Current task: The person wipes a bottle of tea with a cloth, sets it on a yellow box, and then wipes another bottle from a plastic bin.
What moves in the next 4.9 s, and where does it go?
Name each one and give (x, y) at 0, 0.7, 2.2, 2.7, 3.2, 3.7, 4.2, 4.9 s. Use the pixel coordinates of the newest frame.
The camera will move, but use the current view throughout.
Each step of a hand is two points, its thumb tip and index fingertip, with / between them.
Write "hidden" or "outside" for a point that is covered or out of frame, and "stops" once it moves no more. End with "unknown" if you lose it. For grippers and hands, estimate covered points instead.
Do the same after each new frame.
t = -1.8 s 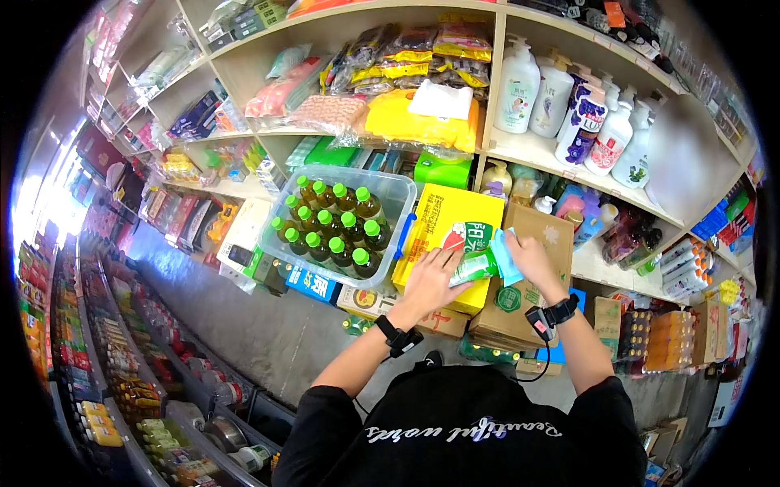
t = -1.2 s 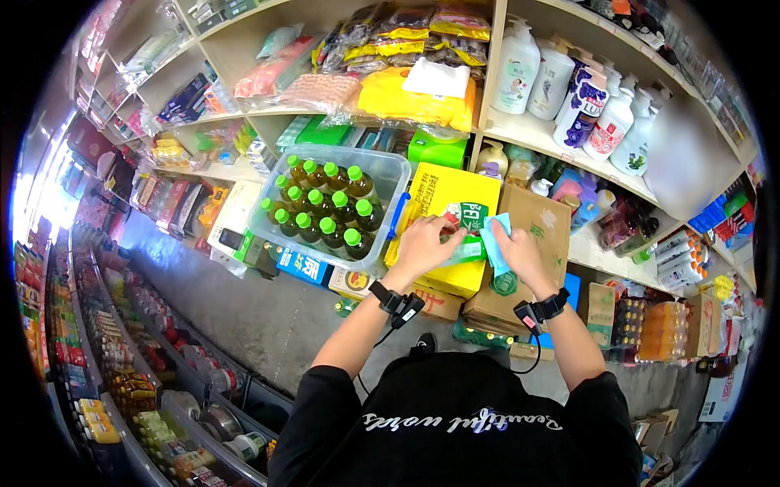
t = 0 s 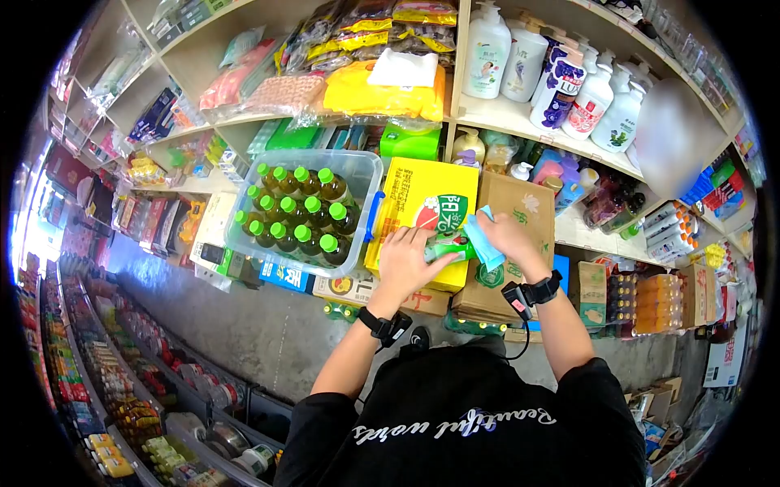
light blue cloth: (484, 240) (482, 244) (472, 242) (473, 252) (476, 255) (473, 241) stops
left hand: (455, 257)/(431, 237) (456, 259)/(432, 238) (438, 242)/(422, 242) stops
right hand: (478, 212)/(486, 233) (476, 215)/(486, 228) (463, 239)/(490, 239) (461, 220)/(479, 242) (470, 217)/(480, 241) (467, 213)/(481, 227) (461, 229)/(484, 248) (460, 212)/(479, 234)

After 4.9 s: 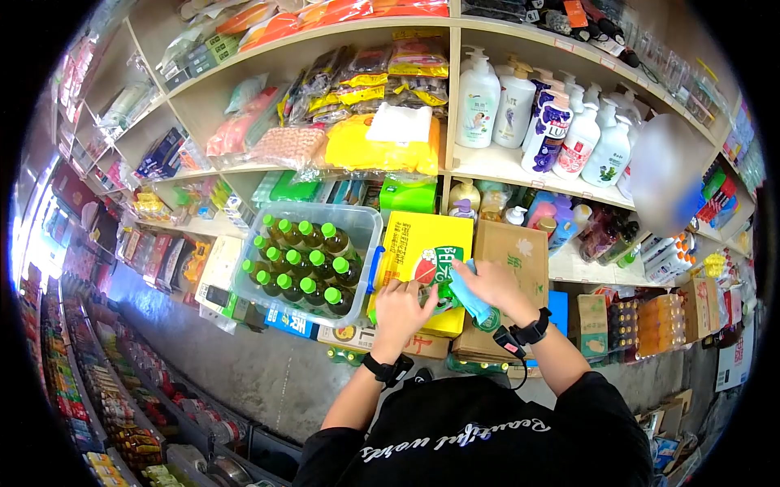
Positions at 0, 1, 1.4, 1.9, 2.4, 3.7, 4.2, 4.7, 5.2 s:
right hand: (455, 264)/(475, 282) (456, 257)/(475, 272) (456, 260)/(472, 271) (459, 265)/(463, 267) (459, 263)/(470, 279) (464, 263)/(471, 274) (465, 263)/(472, 272) (462, 258)/(476, 274) (467, 257)/(482, 271)

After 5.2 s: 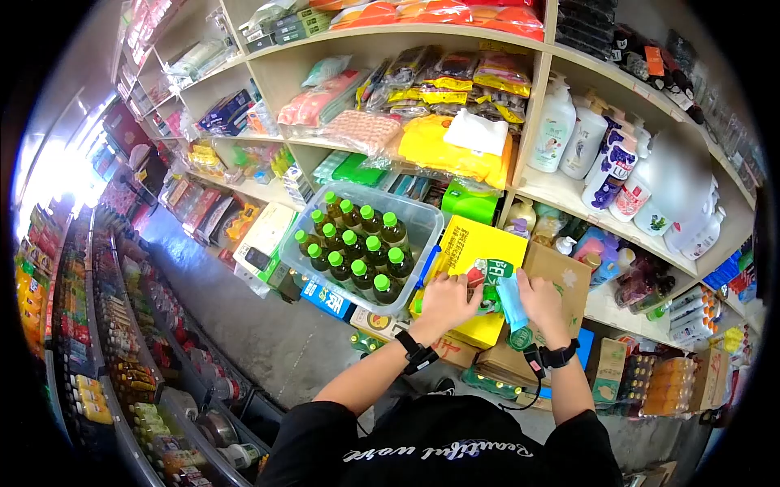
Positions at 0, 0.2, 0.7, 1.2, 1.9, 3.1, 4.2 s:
left hand: (478, 287)/(461, 288) (478, 287)/(461, 288) (477, 288)/(460, 287) (478, 287)/(462, 288) (480, 288)/(462, 287) (481, 304)/(468, 297) (476, 292)/(459, 293)
right hand: (517, 274)/(526, 290) (508, 285)/(518, 298) (506, 298)/(516, 298) (504, 299)/(505, 296) (505, 296)/(509, 297) (506, 294)/(516, 306) (502, 291)/(513, 314)

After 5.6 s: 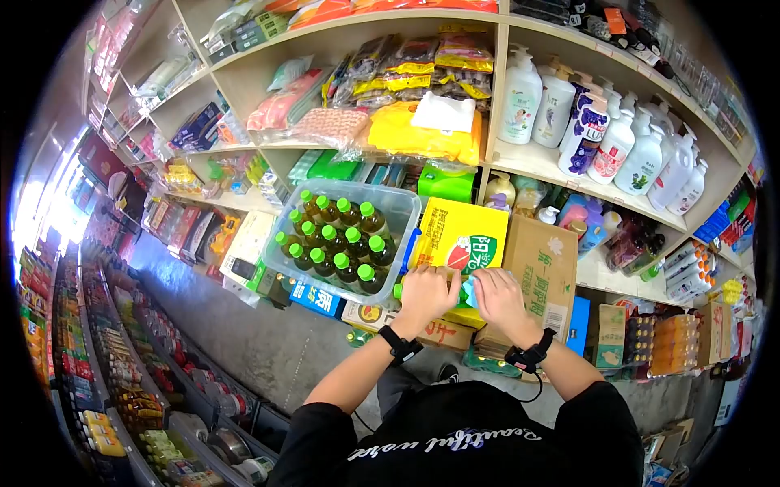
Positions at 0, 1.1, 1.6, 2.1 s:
light blue cloth: (470, 291) (476, 279) (477, 266) (478, 264)
right hand: (475, 282)/(477, 275) (485, 272)/(484, 266) (482, 256)/(485, 263) (483, 252)/(486, 261)

